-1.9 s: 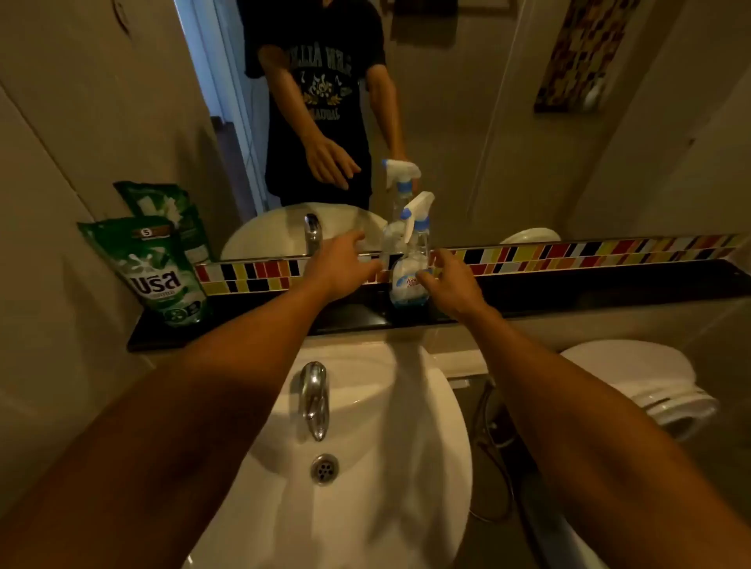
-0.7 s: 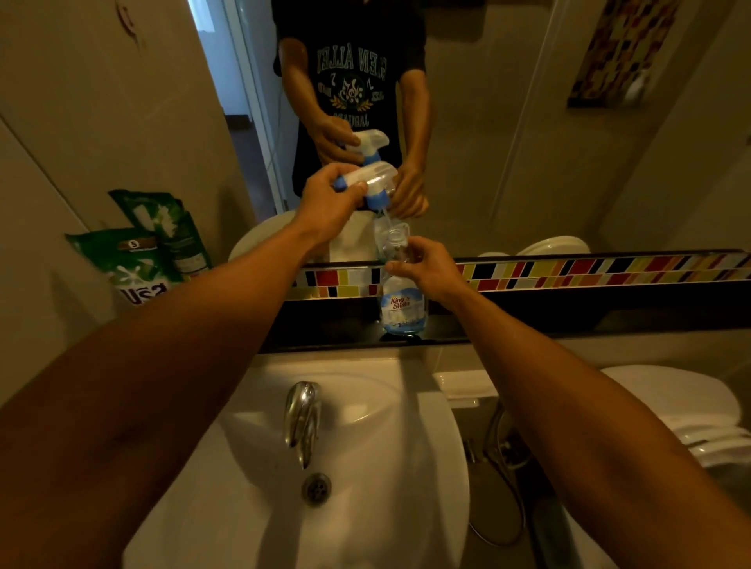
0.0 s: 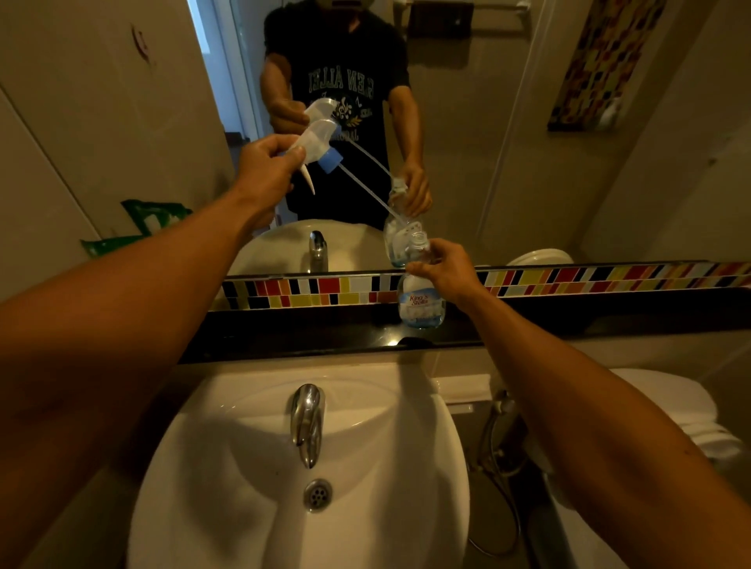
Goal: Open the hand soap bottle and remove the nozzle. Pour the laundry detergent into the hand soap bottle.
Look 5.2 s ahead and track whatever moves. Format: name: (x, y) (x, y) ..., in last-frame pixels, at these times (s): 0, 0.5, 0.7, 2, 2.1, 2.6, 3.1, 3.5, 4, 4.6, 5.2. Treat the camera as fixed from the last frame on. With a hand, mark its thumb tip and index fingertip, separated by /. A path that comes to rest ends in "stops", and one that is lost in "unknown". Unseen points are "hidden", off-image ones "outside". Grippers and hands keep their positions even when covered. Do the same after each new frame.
clear plastic spray bottle: (420, 287) (419, 282) (413, 280) (340, 295) stops
white and blue spray nozzle with tube: (318, 143) (278, 180) (274, 202) (279, 316) (279, 317) (272, 313) (272, 313) (272, 313) (272, 313) hidden hidden
green laundry detergent pouch: (113, 246) (113, 246) (113, 246) (113, 246) (113, 246) (113, 246) (113, 246) (113, 246) (93, 276) (129, 276) (234, 270)
left hand: (302, 151)/(307, 143) (264, 189)/(273, 189) (263, 211)/(272, 212) (272, 323)/(269, 321) (271, 325)/(267, 323) (260, 320)/(254, 320) (161, 321)/(152, 310) (107, 307)/(88, 290) (113, 289)/(121, 292) (157, 267)/(163, 265) (230, 245)/(237, 237)
right hand: (409, 268)/(414, 251) (414, 261)/(420, 245) (411, 260)/(417, 243) (336, 285)/(340, 259) (338, 289)/(342, 261) (336, 300)/(350, 286) (247, 305)/(243, 296) (199, 291)/(203, 270) (188, 281)/(180, 289) (241, 276)/(237, 280) (276, 307)/(318, 247)

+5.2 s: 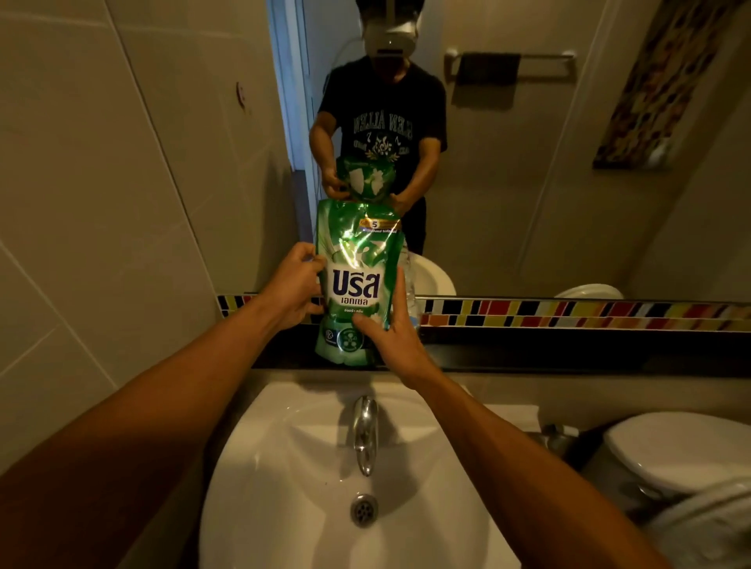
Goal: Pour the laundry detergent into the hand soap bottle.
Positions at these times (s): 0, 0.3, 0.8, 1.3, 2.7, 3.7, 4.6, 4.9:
left hand: (324, 262)/(330, 256) (330, 267)/(338, 261) (334, 264)/(341, 256) (336, 262)/(339, 240) (341, 250)/(346, 229) (341, 244)/(347, 223) (342, 238)/(349, 217) (343, 238)/(350, 216)
right hand: (357, 318)/(395, 268) (361, 324)/(402, 276) (360, 315)/(404, 282) (353, 311)/(395, 281) (350, 302)/(383, 276) (348, 299)/(385, 277) stops

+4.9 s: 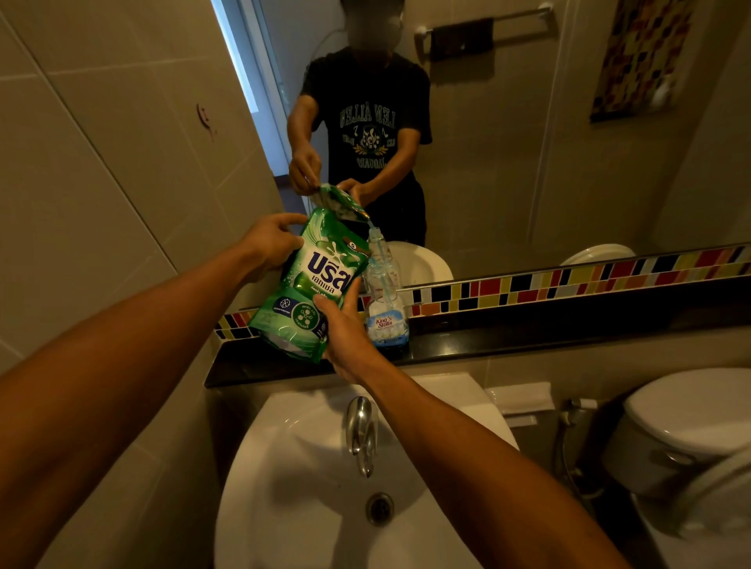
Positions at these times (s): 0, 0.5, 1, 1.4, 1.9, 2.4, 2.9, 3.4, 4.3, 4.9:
green laundry detergent pouch: (315, 284) (315, 282) (314, 282) (315, 280) (314, 280) (314, 279) (315, 278) (316, 278) (337, 306) (356, 303)
left hand: (300, 244)/(307, 220) (301, 241)/(309, 219) (301, 238)/(309, 216) (304, 236)/(311, 215) (304, 236)/(311, 215) (301, 235)/(310, 214) (304, 233)/(314, 212) (306, 234)/(316, 213) (305, 284)/(308, 275) (326, 295)/(331, 290)
right hand: (309, 300)/(348, 272) (310, 298)/(349, 272) (307, 295)/(345, 271) (311, 295)/(346, 271) (310, 294)/(346, 269) (308, 293)/(344, 270) (309, 292)/(344, 271) (311, 295)/(347, 272) (331, 331)/(372, 289) (360, 332)/(383, 283)

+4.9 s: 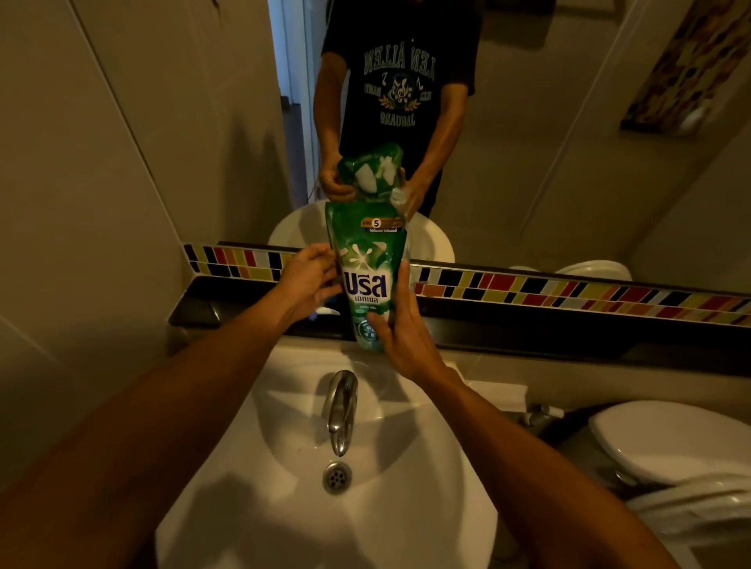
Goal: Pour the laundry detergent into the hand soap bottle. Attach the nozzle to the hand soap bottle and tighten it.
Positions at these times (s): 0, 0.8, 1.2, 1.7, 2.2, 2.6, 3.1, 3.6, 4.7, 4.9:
clear plastic spray bottle: (391, 283) (391, 283) (391, 283) (391, 283) (391, 283) (391, 283) (388, 284) (387, 285) (426, 328) (432, 338)
white and blue spray nozzle with tube: (326, 309) (326, 309) (326, 309) (326, 309) (326, 309) (326, 309) (323, 298) (322, 298) (251, 129) (248, 101)
green laundry detergent pouch: (367, 273) (241, 267) (177, 252) stops
left hand: (335, 256)/(342, 251) (214, 248)/(217, 245) (156, 250)/(161, 246) (154, 253)/(155, 246) (240, 287)/(238, 277) (313, 296)/(303, 276) (327, 300)/(313, 285) (325, 301)/(313, 293) (255, 136)/(236, 112) (252, 116)/(234, 84)
right hand: (368, 308)/(406, 259) (300, 256)/(290, 259) (241, 244)/(237, 253) (234, 240)/(229, 237) (291, 290)/(304, 269) (368, 305)/(386, 289) (381, 271)/(406, 248) (377, 264)/(391, 250) (398, 291)/(411, 282) (402, 300)/(415, 289)

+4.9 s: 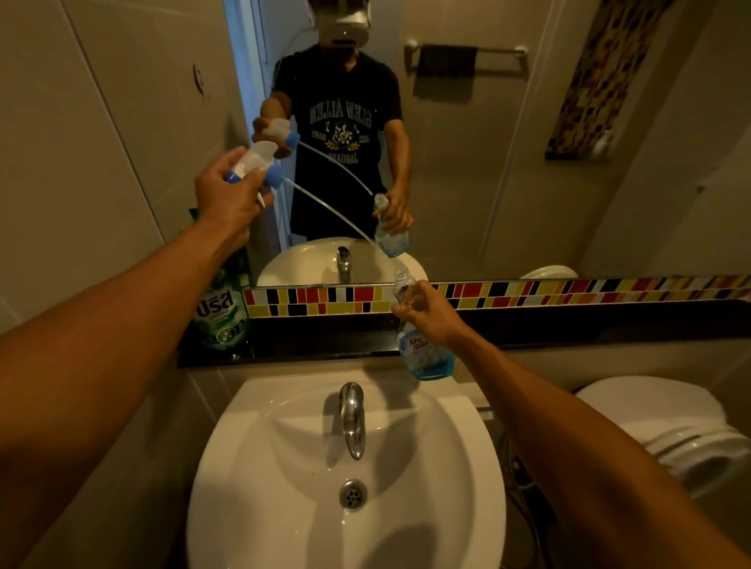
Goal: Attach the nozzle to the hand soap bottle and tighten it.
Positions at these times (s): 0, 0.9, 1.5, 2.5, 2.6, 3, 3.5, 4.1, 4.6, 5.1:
clear plastic spray bottle: (424, 338) (397, 338) (381, 321) (370, 315) stops
white and blue spray nozzle with tube: (259, 163) (339, 188) (361, 220) (347, 215) (345, 214) (343, 213) (345, 212) (342, 214) (340, 215) (346, 212)
left hand: (266, 173)/(249, 152) (336, 198)/(328, 173) (358, 230)/(357, 203) (357, 232)/(343, 200) (358, 231)/(339, 198) (352, 232)/(338, 199) (351, 232)/(337, 198) (350, 233)/(336, 200) (352, 234)/(332, 202) (359, 233)/(338, 199)
right hand: (395, 305)/(404, 296) (372, 300)/(379, 289) (356, 285)/(365, 273) (341, 273)/(351, 263) (339, 271)/(348, 261) (338, 269)/(348, 258) (339, 268)/(350, 258) (336, 271)/(346, 259) (336, 271)/(344, 258) (340, 268)/(350, 255)

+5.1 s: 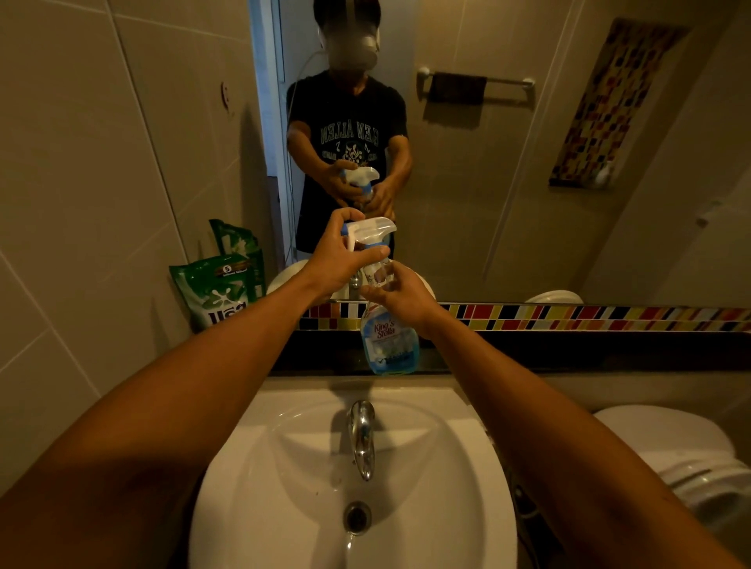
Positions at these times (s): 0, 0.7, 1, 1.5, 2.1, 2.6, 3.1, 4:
clear plastic spray bottle: (388, 327) (388, 324) (387, 323) (388, 324) (383, 323) (384, 326) (408, 330) (438, 325)
white and blue spray nozzle with tube: (372, 231) (373, 229) (372, 227) (372, 230) (370, 225) (377, 234) (407, 262) (439, 270)
left hand: (384, 252)/(364, 219) (387, 248)/(366, 216) (382, 247)/(364, 214) (382, 249)/(363, 217) (382, 245)/(372, 212) (389, 251)/(373, 204) (375, 332)/(363, 310) (432, 326)/(423, 310)
right hand: (363, 285)/(372, 273) (365, 281)/(373, 269) (362, 280)/(372, 268) (363, 281)/(373, 269) (362, 283)/(366, 269) (368, 288)/(372, 283) (396, 310)/(400, 286) (435, 302)/(438, 281)

